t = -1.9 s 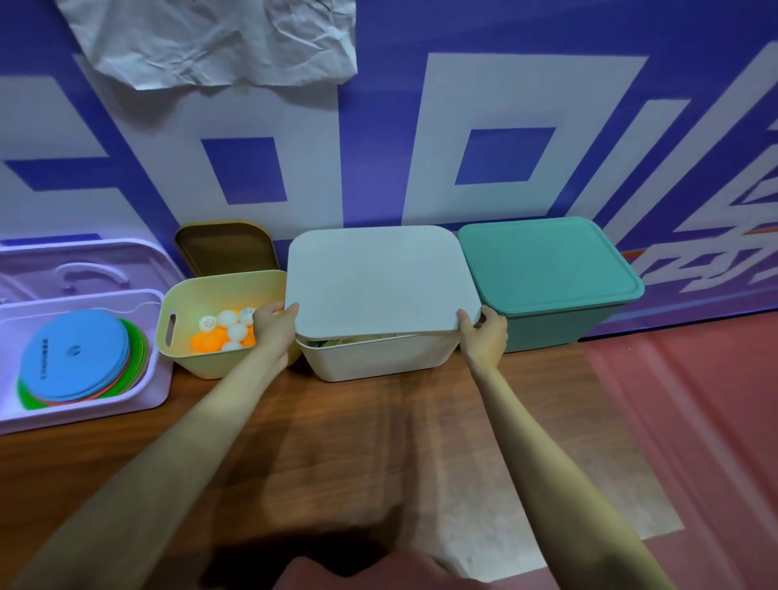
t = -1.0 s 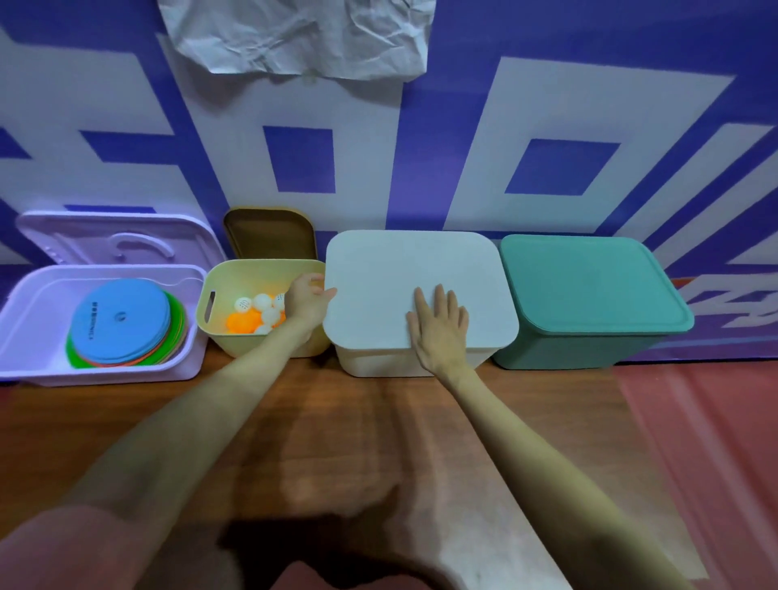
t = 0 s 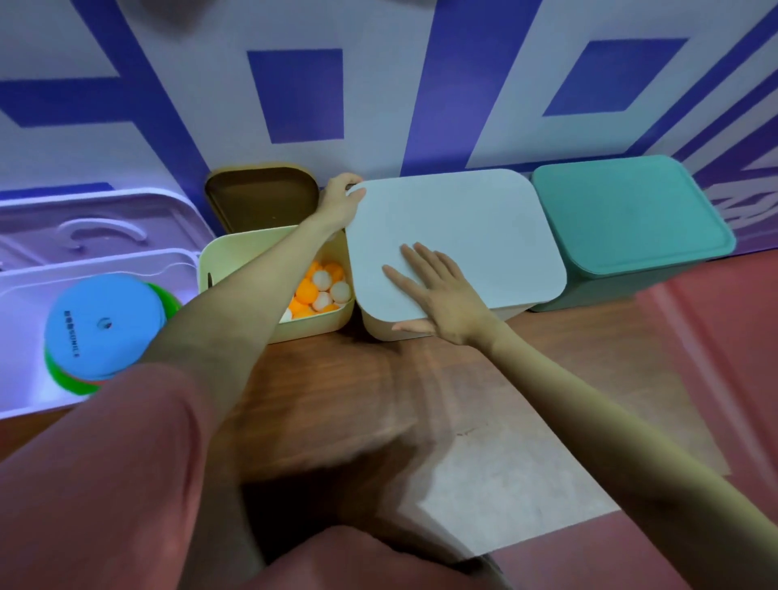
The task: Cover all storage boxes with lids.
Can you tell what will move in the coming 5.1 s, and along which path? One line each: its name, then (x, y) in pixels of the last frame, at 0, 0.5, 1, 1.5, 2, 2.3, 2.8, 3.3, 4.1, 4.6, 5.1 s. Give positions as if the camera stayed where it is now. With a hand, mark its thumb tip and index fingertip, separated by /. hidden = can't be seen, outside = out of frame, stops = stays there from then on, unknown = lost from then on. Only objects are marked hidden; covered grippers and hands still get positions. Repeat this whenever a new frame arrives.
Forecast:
brown box lid: (263, 198) (263, 198) (263, 198) (261, 197) (254, 196) (253, 187) (245, 239) (254, 271) (279, 269) stops
left hand: (360, 189)/(360, 185) (351, 203)/(345, 190) (242, 269)/(246, 254) (169, 217)/(168, 193) (164, 221)/(166, 203) (160, 220)/(181, 240) (147, 266)/(152, 256) (168, 308)/(175, 299) (205, 335)/(206, 306) (205, 335)/(204, 298) (199, 326)/(208, 309)
right hand: (394, 320)/(392, 263) (399, 293)/(388, 263) (365, 265)/(356, 232) (294, 196)/(282, 154) (278, 159)/(268, 143) (297, 152)/(291, 141) (324, 224)/(300, 205) (280, 296)/(299, 262) (302, 316)/(290, 278) (300, 309)/(294, 275) (294, 312)/(295, 277)

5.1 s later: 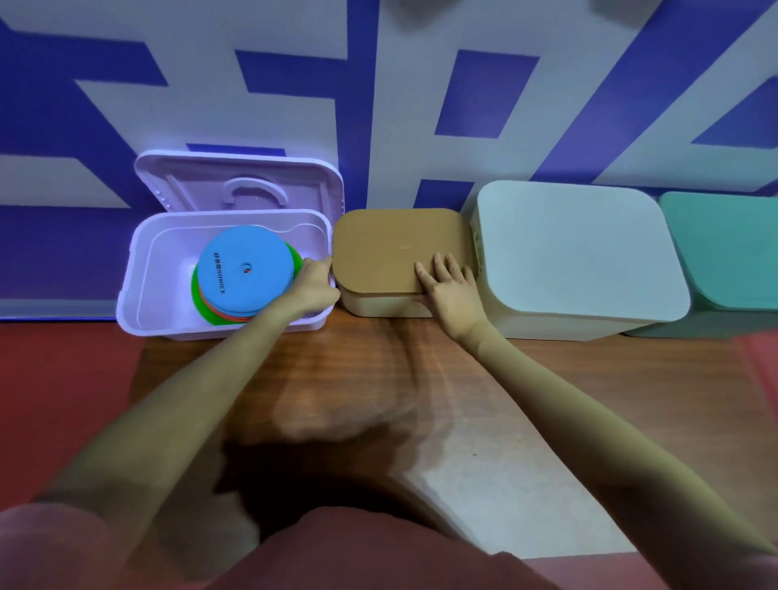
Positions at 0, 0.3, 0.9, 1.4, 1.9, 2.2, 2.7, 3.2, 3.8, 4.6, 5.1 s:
purple lid with handle: (246, 186) (246, 186) (246, 186) (246, 186) (246, 186) (246, 186) (246, 186) (249, 184) (245, 183) (233, 256) (240, 259)
left hand: (333, 289)/(338, 276) (353, 246)/(348, 227) (374, 243)/(356, 223) (371, 246)/(356, 212) (371, 246)/(360, 211) (370, 246)/(360, 209) (317, 248)/(314, 228) (197, 201)/(173, 176) (124, 165)/(126, 169) (124, 287)/(98, 278) (118, 301)/(110, 302)
right hand: (417, 292)/(420, 260) (438, 295)/(444, 299) (441, 275)/(464, 283) (441, 289)/(462, 300) (428, 246)/(452, 222) (426, 245)/(449, 223) (401, 251)/(414, 222) (333, 215)/(344, 174) (303, 183)/(320, 157) (313, 288)/(316, 284) (328, 302)/(339, 302)

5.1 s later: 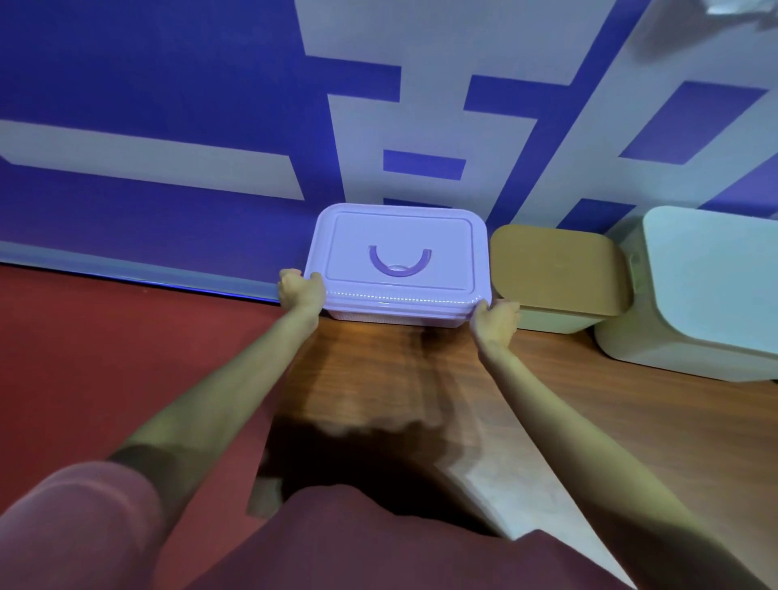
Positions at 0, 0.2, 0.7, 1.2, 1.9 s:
left hand: (311, 277)/(300, 278) (303, 281)/(305, 291) (294, 281)/(301, 276) stops
right hand: (486, 303)/(491, 304) (486, 305)/(479, 315) (475, 305)/(465, 314) (470, 320)/(464, 308) (466, 315)/(469, 290)

